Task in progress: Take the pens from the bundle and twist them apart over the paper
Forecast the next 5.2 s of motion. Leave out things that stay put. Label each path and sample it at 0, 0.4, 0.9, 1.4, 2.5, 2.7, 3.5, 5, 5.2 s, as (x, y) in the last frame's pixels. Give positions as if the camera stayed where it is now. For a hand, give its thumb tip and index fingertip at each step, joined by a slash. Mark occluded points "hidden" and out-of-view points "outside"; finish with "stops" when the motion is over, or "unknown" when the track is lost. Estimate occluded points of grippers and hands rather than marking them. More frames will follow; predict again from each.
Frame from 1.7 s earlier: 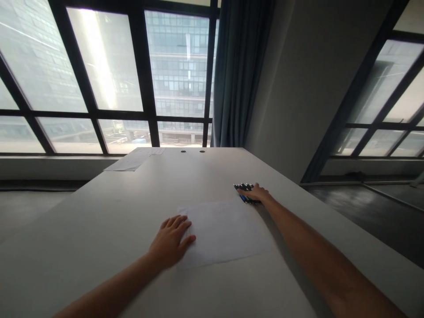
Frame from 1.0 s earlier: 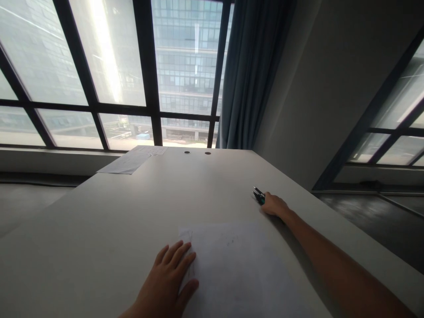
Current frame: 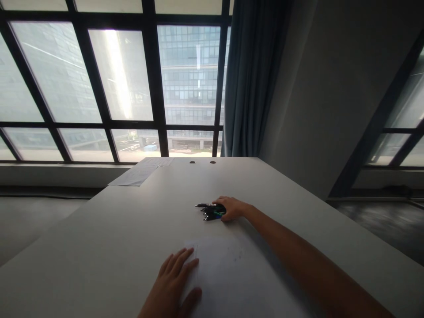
white sheet of paper: (232, 281) (232, 281) (232, 281) (232, 281) (232, 281) (232, 281) outside (229, 303) (229, 303)
bundle of pens: (211, 211) (217, 212) (220, 211) (218, 213) (219, 216) stops
left hand: (196, 291)/(200, 263) (212, 218)/(201, 198) (216, 221)/(212, 199) (213, 201)/(216, 202) (210, 224)/(210, 207) (203, 226)/(203, 211) (200, 223)/(199, 220) (217, 224)/(217, 225) (212, 225)/(211, 224)
right hand: (223, 220)/(211, 204) (225, 226)/(223, 200) (222, 222)/(223, 200) (221, 222)/(223, 200) (225, 224)/(225, 203) (227, 224)/(227, 202) (234, 223)/(233, 223) (223, 242)/(219, 238) (235, 241)/(232, 238)

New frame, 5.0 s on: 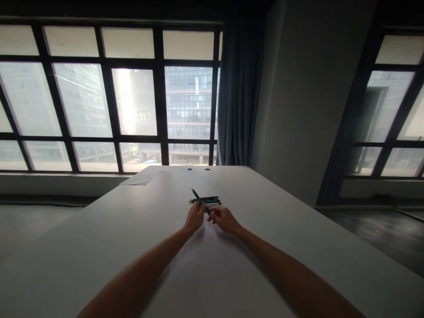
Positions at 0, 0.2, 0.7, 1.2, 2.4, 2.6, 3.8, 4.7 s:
green and black pen: (201, 201) (198, 197) (210, 215) (207, 214) (209, 217) (209, 216) (208, 213) (206, 211)
left hand: (205, 203)/(206, 206) (201, 203)/(201, 205) (201, 219)/(205, 218) (199, 218)/(201, 219) (205, 220)/(204, 219) (204, 221)/(204, 220) (205, 214)/(202, 210) (203, 210)/(197, 213)
right hand: (209, 215)/(206, 214) (218, 217)/(217, 217) (222, 225)/(217, 220) (218, 211)/(215, 210) (218, 216)/(214, 214) (217, 217)/(214, 215) (220, 209)/(220, 217) (220, 212)/(216, 211)

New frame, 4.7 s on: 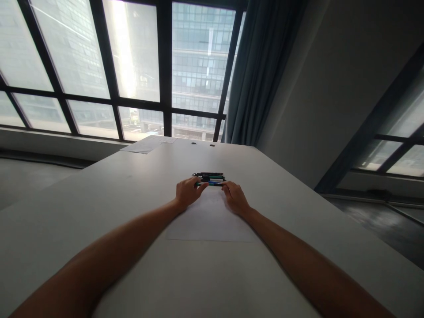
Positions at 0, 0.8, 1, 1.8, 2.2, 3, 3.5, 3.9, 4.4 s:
green and black pen: (209, 184) (210, 185) (210, 185) (204, 186) (205, 189) stops
left hand: (207, 183)/(200, 185) (207, 185)/(201, 184) (207, 185)/(202, 184) (218, 197)/(222, 186) (215, 194)/(215, 190) (212, 194)/(212, 191) (212, 194)/(209, 192) stops
right hand: (224, 186)/(220, 185) (222, 186)/(225, 196) (223, 186)/(225, 195) (221, 189)/(221, 198) (219, 189)/(220, 200) (217, 192)/(216, 189) stops

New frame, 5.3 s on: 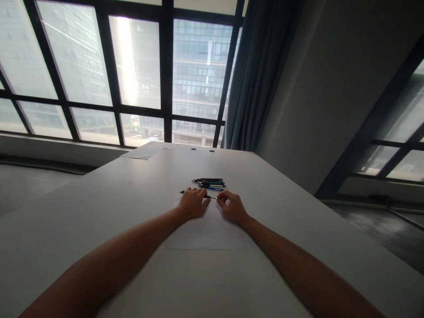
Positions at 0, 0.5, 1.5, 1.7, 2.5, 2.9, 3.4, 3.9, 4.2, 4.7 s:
right hand: (219, 201)/(218, 200) (221, 201)/(219, 201) (215, 200)/(214, 199) (216, 199)/(212, 197) (217, 200)/(212, 198) (225, 193)/(221, 192) (229, 199)/(226, 199) (229, 199)/(223, 191) (227, 203)/(219, 194) (216, 202)/(213, 198)

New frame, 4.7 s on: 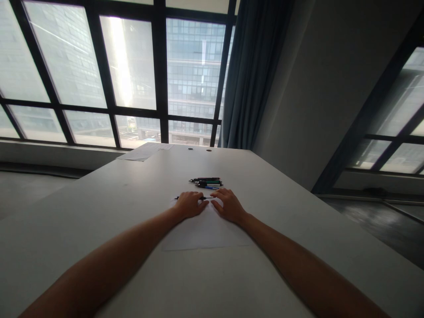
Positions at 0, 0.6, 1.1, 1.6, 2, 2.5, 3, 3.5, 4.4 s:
right hand: (213, 201)/(210, 197) (217, 202)/(215, 204) (219, 200)/(218, 202) (222, 199)/(221, 200) (218, 201)/(216, 201) (217, 201)/(216, 201) stops

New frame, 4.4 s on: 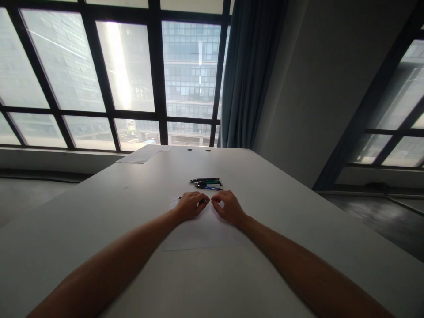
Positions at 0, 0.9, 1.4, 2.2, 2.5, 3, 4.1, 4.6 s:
right hand: (214, 201)/(212, 203) (212, 202)/(211, 204) (212, 202)/(211, 205) (214, 201)/(213, 203) (214, 201)/(212, 203) (214, 201)/(214, 200) (211, 201)/(210, 197) (220, 193)/(218, 194)

